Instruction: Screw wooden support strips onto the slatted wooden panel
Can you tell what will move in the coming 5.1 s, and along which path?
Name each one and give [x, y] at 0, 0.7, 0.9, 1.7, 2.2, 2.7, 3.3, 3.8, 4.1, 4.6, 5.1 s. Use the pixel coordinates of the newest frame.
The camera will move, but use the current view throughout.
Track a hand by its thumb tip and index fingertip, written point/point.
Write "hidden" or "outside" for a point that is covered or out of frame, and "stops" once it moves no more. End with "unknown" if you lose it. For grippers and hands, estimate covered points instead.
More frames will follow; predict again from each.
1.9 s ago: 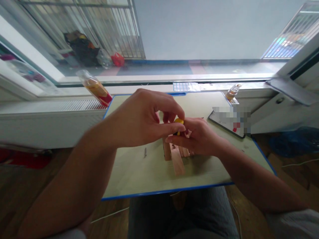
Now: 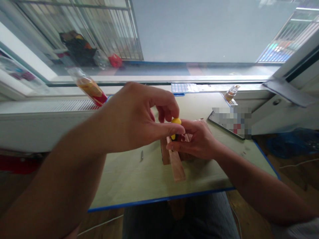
left hand: [182, 130]/[176, 123] [176, 132]/[189, 128] [176, 131]/[178, 124] [171, 130]/[185, 128] [176, 127]/[171, 124] [172, 126]/[176, 125] [174, 130]/[179, 126] [174, 128]/[174, 126] [171, 129]/[177, 128] [173, 132]/[179, 125] [171, 126]/[174, 125]
right hand: [167, 149]/[175, 141] [171, 148]/[169, 138] [169, 149]/[170, 140] [169, 147]/[167, 139] [166, 148]/[173, 141] [170, 147]/[165, 140] [169, 148]/[169, 139] [168, 150]/[170, 142] [170, 147]/[167, 141] [169, 148]/[170, 142] [168, 148]/[170, 140]

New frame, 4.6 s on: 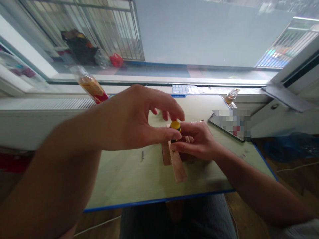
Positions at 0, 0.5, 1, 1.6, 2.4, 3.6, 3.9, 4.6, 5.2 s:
left hand: [177, 132]/[183, 125] [175, 126]/[177, 125] [172, 125]/[182, 124] [177, 125]/[172, 125] [173, 127]/[181, 126] [173, 125]/[178, 124] [175, 126]/[180, 124] [175, 124]/[175, 123] unknown

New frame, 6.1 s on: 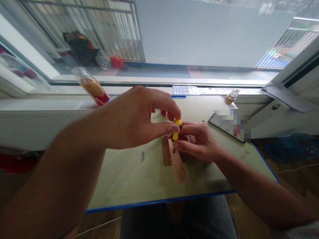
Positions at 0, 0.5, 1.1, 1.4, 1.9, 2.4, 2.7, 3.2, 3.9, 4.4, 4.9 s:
yellow and black screwdriver: [177, 129] [175, 131] [176, 131] [176, 131] [176, 131] [176, 130] [177, 131] [175, 131] [174, 129] [176, 121] [176, 123]
left hand: [175, 125]/[179, 125] [178, 127]/[179, 124] [178, 126]/[181, 127] [175, 127]/[184, 127] [173, 128]/[185, 129] [178, 128]/[175, 125] [177, 128]/[174, 126] [172, 126]/[179, 126] [179, 126]/[175, 125] [182, 121]/[174, 119] [175, 121]/[181, 120]
right hand: [173, 146]/[171, 142] [169, 148]/[176, 143] [168, 149]/[175, 142] [172, 146]/[171, 144] [171, 147]/[171, 142] [169, 149]/[178, 144] [168, 150]/[179, 144] [171, 147]/[171, 144] [170, 149]/[178, 144] [171, 146]/[176, 139] [173, 148]/[175, 138]

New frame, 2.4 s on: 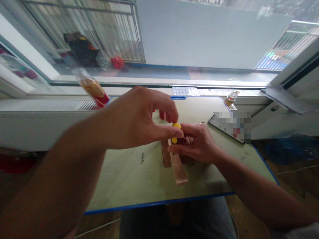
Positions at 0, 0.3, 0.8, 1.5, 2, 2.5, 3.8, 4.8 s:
yellow and black screwdriver: [176, 131] [177, 132] [176, 133] [175, 130] [176, 122] [176, 125] [175, 129] [175, 130]
left hand: [178, 129]/[175, 127] [177, 129]/[174, 128] [172, 127]/[179, 127] [179, 128]/[175, 126] [182, 122]/[175, 120] [175, 123]/[181, 122] [178, 124]/[182, 121] [174, 126]/[179, 119]
right hand: [169, 151]/[178, 145] [168, 151]/[179, 145] [171, 148]/[170, 145] [170, 151]/[178, 145] [171, 147]/[176, 140] [173, 149]/[175, 139] [172, 149]/[177, 143] [173, 148]/[171, 143]

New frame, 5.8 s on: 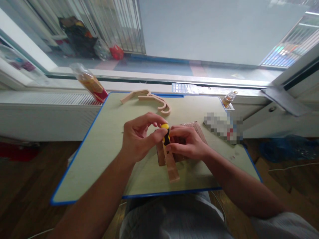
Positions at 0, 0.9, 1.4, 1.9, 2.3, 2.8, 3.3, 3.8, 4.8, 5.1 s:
left hand: [167, 131]/[167, 124] [172, 135]/[165, 125] [167, 131]/[169, 125] [169, 139]/[163, 126] [167, 135]/[166, 127] [162, 131]/[167, 128] [168, 140]/[162, 128] [166, 133]/[167, 127] [168, 137]/[164, 129] [167, 137]/[168, 129]
right hand: [164, 150]/[167, 146] [162, 154]/[170, 145] [164, 150]/[163, 147] [161, 153]/[166, 147] [161, 152]/[163, 147] [162, 153]/[160, 146] [160, 154]/[164, 147] [162, 152]/[162, 148] [159, 154]/[164, 147] [161, 153]/[163, 149]

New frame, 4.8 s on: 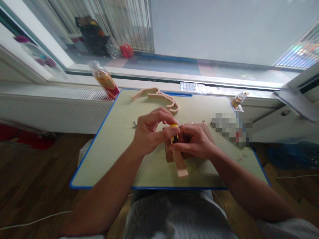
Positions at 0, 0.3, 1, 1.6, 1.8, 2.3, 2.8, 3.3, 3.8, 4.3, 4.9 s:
left hand: [180, 132]/[178, 124] [180, 132]/[181, 125] [177, 133]/[183, 127] [180, 135]/[181, 126] [179, 135]/[182, 127] [177, 132]/[183, 128] [184, 138]/[176, 128] [179, 134]/[184, 128] [184, 136]/[178, 126] [182, 132]/[184, 126] [175, 131]/[183, 126]
right hand: [170, 149]/[175, 142] [172, 148]/[174, 144] [172, 150]/[175, 145] [172, 149]/[173, 143] [173, 149]/[175, 146] [172, 150]/[175, 145] [171, 155]/[175, 146] [173, 153]/[173, 146] [172, 153]/[175, 142] [178, 152]/[175, 146] [170, 151]/[179, 146]

